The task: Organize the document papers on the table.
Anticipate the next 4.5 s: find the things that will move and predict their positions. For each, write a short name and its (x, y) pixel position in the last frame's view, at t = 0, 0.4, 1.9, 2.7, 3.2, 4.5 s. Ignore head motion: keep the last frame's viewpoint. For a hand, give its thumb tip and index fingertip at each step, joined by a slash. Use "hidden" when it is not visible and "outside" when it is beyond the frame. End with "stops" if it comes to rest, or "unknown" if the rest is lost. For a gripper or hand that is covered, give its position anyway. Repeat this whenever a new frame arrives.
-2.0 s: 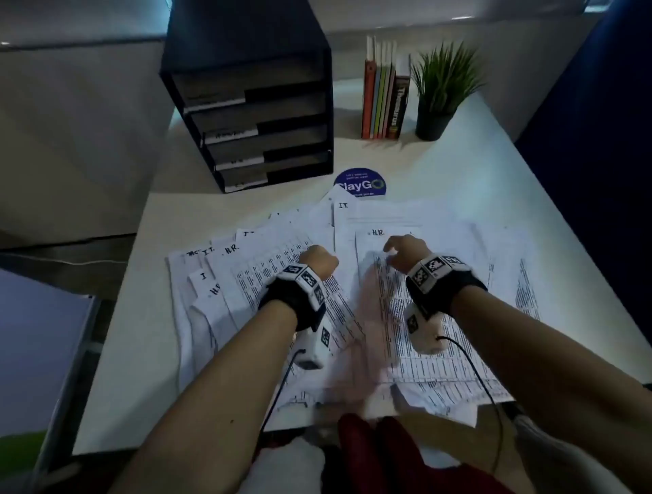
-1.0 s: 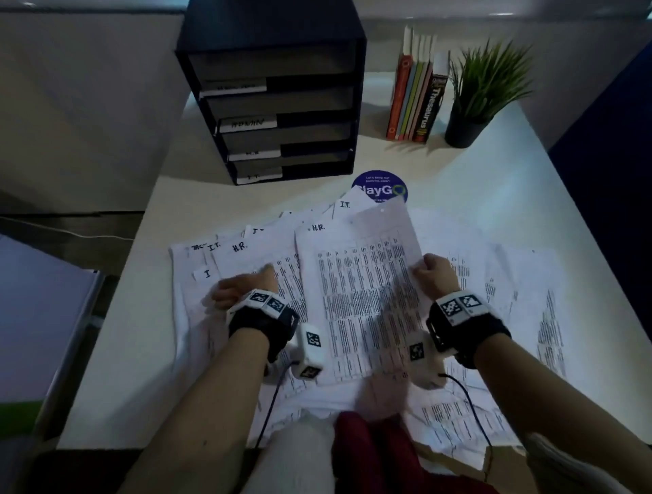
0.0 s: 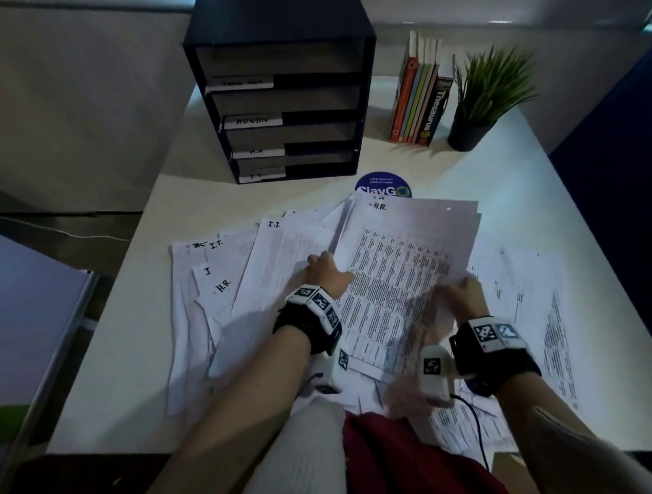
stack of H.R. and I.T. papers: (395, 285) (371, 300) (415, 300) (405, 293) (422, 285) (377, 274)
left hand: (348, 271)/(332, 256) (279, 270)/(237, 259) (372, 252)/(364, 240) (362, 271)/(347, 261) (391, 277)/(379, 236) (263, 284)/(211, 299)
right hand: (435, 291)/(444, 280) (419, 299)/(446, 270) (465, 300)/(464, 306) (456, 286)/(504, 297) (446, 298)/(463, 292) (418, 251)/(426, 249)

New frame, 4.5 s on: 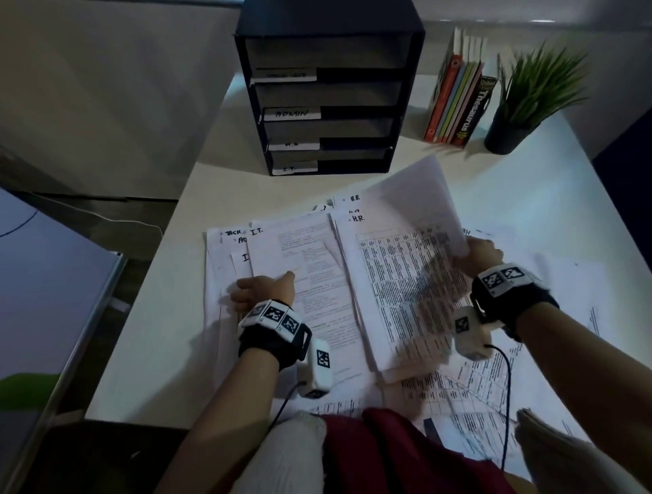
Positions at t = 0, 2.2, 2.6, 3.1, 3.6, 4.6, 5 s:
stack of H.R. and I.T. papers: (405, 273) (374, 280) (378, 294) (471, 112) (464, 183) (366, 294) (361, 298)
left hand: (292, 274)/(241, 286) (326, 244)/(299, 238) (336, 267)/(313, 263) (381, 155)/(365, 126) (390, 168)/(390, 152) (237, 277)/(211, 267) (243, 281)/(218, 269)
right hand: (450, 252)/(457, 251) (458, 286)/(441, 273) (418, 311)/(416, 305) (521, 206)/(547, 172) (549, 195)/(581, 189) (422, 286)/(418, 289) (419, 296)/(413, 293)

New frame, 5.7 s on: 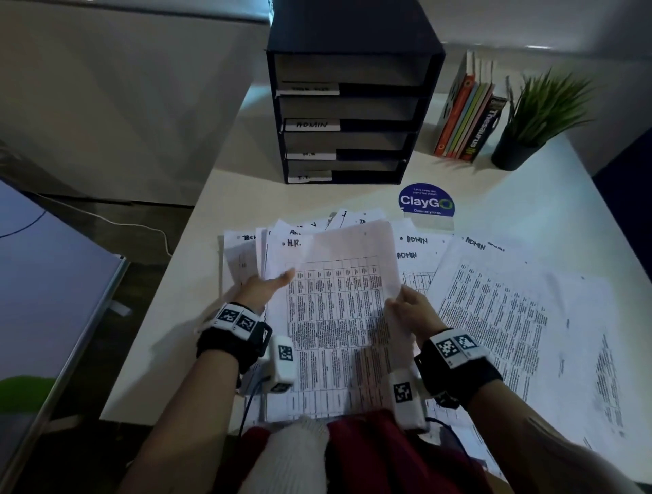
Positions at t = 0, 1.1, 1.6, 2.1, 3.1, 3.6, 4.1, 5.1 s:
stack of H.R. and I.T. papers: (334, 321) (356, 104) (392, 127) (379, 311) (374, 316) (370, 282) (412, 229) (414, 193)
left hand: (298, 267)/(275, 276) (262, 11)/(288, 9) (303, 78)/(272, 90) (308, 277)/(296, 281) (285, 278)/(297, 291) (342, 263)/(341, 254) (343, 187)/(362, 161) (325, 126)/(333, 125)
right hand: (390, 301)/(383, 296) (426, 150)/(440, 120) (477, 157)/(461, 162) (470, 273)/(459, 279) (426, 302)/(440, 294) (408, 284)/(433, 281) (499, 225)/(544, 194) (476, 196)/(491, 182)

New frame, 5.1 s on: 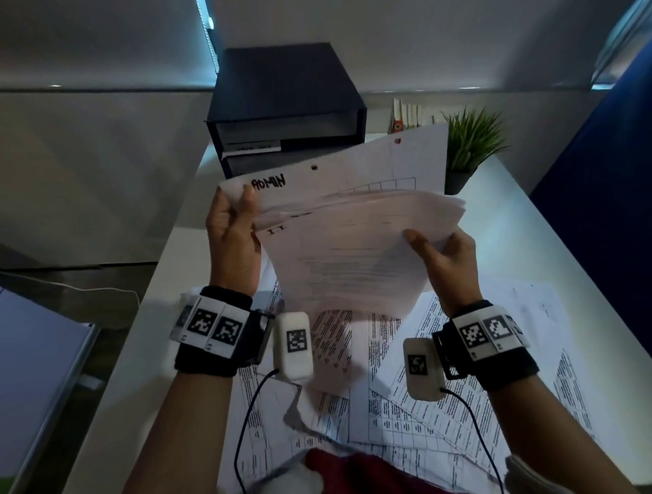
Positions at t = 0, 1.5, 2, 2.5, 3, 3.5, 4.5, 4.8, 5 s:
stack of H.R. and I.T. papers: (348, 234) (521, 244) outside outside (596, 245) stops
stack of ADMIN papers: (448, 397) (448, 397) (448, 397) (448, 397) (448, 397) (425, 373) (578, 187) (519, 196) (401, 317)
left hand: (253, 189)/(261, 186) (389, 268)/(373, 247) (455, 254)/(446, 240) (479, 298)/(467, 280) (459, 321)/(414, 310) (366, 317)/(344, 305) (386, 344)/(333, 316) (378, 310)/(361, 313) (359, 298)/(352, 312)
right hand: (404, 230)/(415, 217) (473, 289)/(483, 270) (563, 278)/(558, 275) (561, 298)/(569, 280) (542, 349)/(584, 359) (526, 375)/(530, 386) outside/(646, 210) (602, 232)/(619, 245) (488, 324)/(491, 326)

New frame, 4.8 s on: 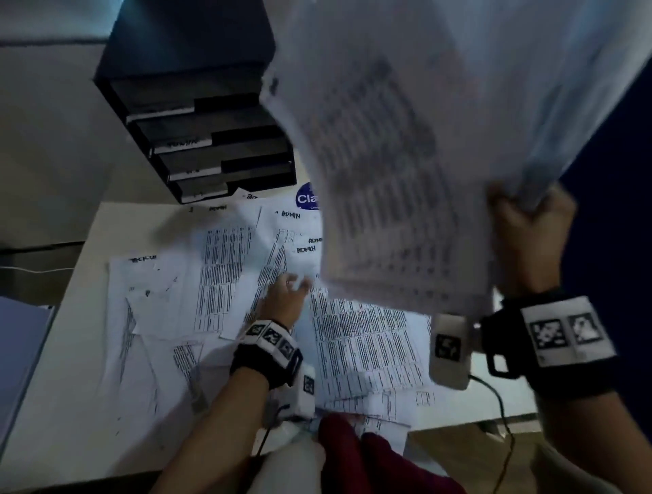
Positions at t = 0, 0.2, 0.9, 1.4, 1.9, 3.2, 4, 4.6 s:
stack of ADMIN papers: (428, 153) (340, 280) (329, 281) (339, 286) (352, 153) (431, 195) (460, 207) (465, 216)
stack of ADMIN papers: (365, 341) (365, 341) (365, 341) (365, 341) (365, 341) (365, 341) (365, 341) (370, 314)
left hand: (310, 276)/(297, 279) (287, 265)/(288, 279) (270, 303)/(274, 304) (286, 289)/(283, 288) (301, 208)/(279, 193) (367, 207)/(368, 198) (418, 222)/(406, 221) (352, 247)/(315, 239)
right hand: (490, 187)/(501, 201) (410, 282)/(411, 284) (404, 294)/(420, 312) (394, 288)/(394, 282) (429, 214)/(450, 178) (467, 241)/(465, 232) (501, 240)/(515, 233) (436, 251)/(431, 245)

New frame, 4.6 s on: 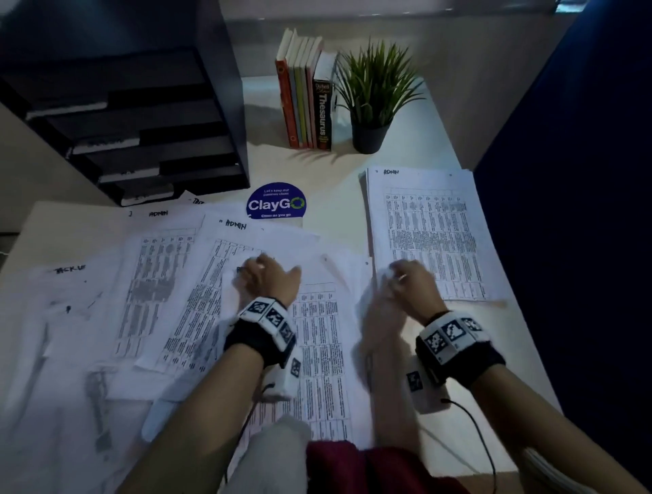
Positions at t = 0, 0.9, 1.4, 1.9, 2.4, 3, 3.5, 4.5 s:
stack of ADMIN papers: (306, 346) (251, 338) (249, 308) (163, 295) (199, 307) (160, 280) (108, 196) (427, 181)
left hand: (297, 266)/(259, 255) (205, 277)/(170, 274) (211, 297)/(211, 278) (155, 297)/(100, 283) (162, 293)/(109, 291) (132, 269)/(112, 281) (52, 202)/(58, 189) (342, 220)/(340, 211)
right hand: (391, 276)/(389, 267) (314, 313)/(314, 323) (290, 292)/(330, 292) (171, 307)/(173, 317) (256, 281)/(301, 283) (180, 292)/(175, 295) (211, 207)/(237, 185) (482, 247)/(481, 249)

